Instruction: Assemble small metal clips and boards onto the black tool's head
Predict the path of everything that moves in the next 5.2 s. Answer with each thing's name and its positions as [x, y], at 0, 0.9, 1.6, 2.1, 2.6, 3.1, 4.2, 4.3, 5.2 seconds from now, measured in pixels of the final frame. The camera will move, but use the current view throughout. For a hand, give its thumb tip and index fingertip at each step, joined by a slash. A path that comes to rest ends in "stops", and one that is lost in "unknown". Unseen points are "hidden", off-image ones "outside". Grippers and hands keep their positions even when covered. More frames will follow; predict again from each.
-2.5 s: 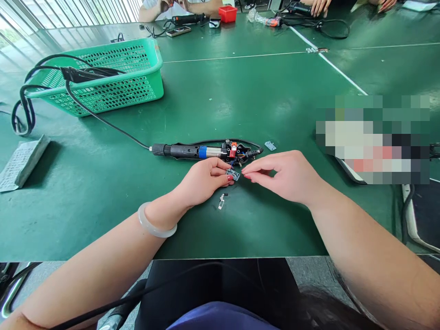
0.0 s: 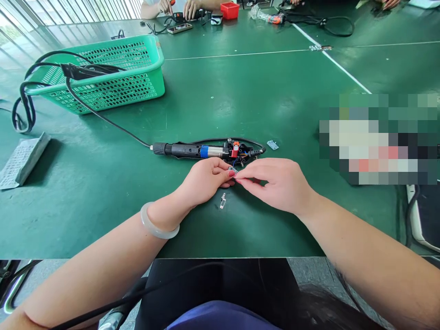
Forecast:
right hand: [242, 177]/[235, 180] [240, 179]/[236, 174] [239, 180]/[233, 162] [239, 179]/[234, 159] [236, 180]/[235, 166] [237, 179]/[236, 177] [244, 175]/[238, 176] [244, 174]/[236, 177] [238, 177]/[236, 171]

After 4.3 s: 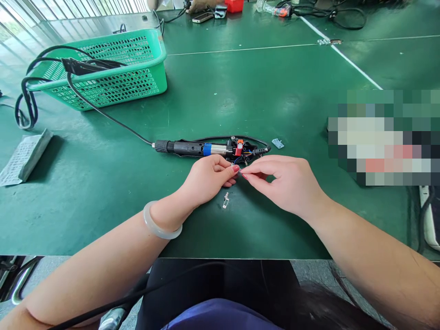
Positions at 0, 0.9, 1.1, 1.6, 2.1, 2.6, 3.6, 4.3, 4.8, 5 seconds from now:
tiny metal contact piece: [226, 195] [226, 195] [226, 195] [226, 195] [226, 195] [226, 195] [228, 197] [242, 171] stops
right hand: [249, 174]/[240, 176] [242, 177]/[240, 170] [242, 177]/[240, 174] [244, 179]/[241, 175] [246, 179]/[242, 174] [248, 178]/[243, 172] [238, 193]/[238, 199] [249, 169]/[248, 172] [244, 173]/[247, 179] [246, 173]/[248, 176]

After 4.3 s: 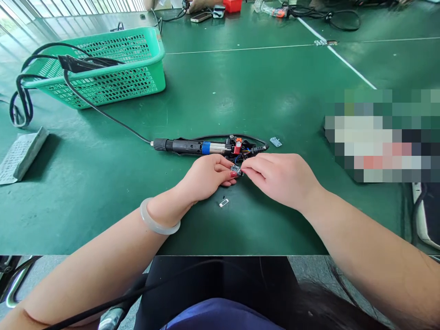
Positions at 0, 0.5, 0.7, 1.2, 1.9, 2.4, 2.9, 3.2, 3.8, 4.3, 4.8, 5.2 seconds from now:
slotted metal clip: [223, 203] [223, 203] [223, 203] [223, 203] [223, 203] [223, 203] [223, 203] [223, 203] [225, 202] [231, 196] stops
left hand: [237, 172]/[236, 171] [239, 173]/[237, 171] [238, 173]/[237, 171] [239, 169]/[237, 171] [238, 169]/[237, 171] [237, 170]/[236, 170] [238, 170]/[236, 170] [237, 169]/[236, 170] [229, 209]/[223, 195] [227, 192]/[225, 196] [225, 188]/[227, 188] [227, 188]/[228, 191]
right hand: [248, 167]/[247, 169] [243, 171]/[246, 176] [245, 171]/[247, 173] [246, 171]/[238, 169] [245, 176]/[239, 170] [240, 186]/[238, 181] [241, 179]/[244, 169] [241, 175]/[242, 172] [246, 179]/[246, 178] stops

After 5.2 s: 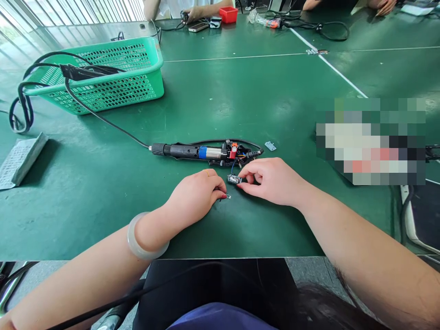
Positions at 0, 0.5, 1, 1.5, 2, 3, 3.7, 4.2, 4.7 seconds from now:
small wired switch board: [234, 180] [235, 180] [239, 180] [238, 181] [238, 181] [236, 180] [237, 170] stops
slotted metal clip: [228, 196] [231, 181] hidden hidden hidden hidden hidden hidden hidden
left hand: [223, 191]/[224, 194] [226, 177]/[226, 178] [230, 176]/[229, 176] [231, 179]/[230, 179] [231, 178]/[231, 178] [229, 177]/[228, 170] [232, 173]/[231, 166] stops
right hand: [240, 185]/[241, 183] [239, 185]/[243, 182] [240, 185]/[243, 183] [240, 185]/[244, 184] [239, 185]/[244, 183] [240, 186]/[245, 183] [244, 174]/[243, 170] stops

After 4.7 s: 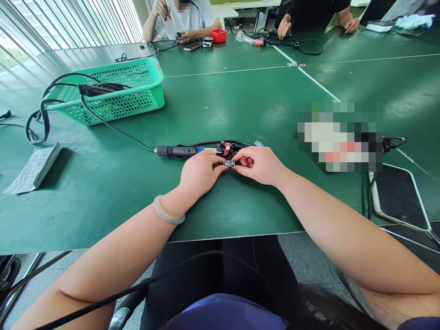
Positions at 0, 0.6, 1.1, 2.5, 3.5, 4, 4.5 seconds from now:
black electric screwdriver: [201, 151] [201, 151] [201, 151] [148, 181] [124, 189] stops
small wired switch board: [229, 164] [229, 164] [228, 164] hidden hidden hidden [109, 216]
left hand: [226, 167]/[224, 161] [226, 167]/[225, 162] [231, 163]/[230, 163] [130, 213]/[140, 198] unknown
right hand: [234, 167]/[234, 165] [234, 169]/[234, 166] [230, 170]/[232, 169] [166, 218]/[168, 216] [141, 229]/[142, 225] stops

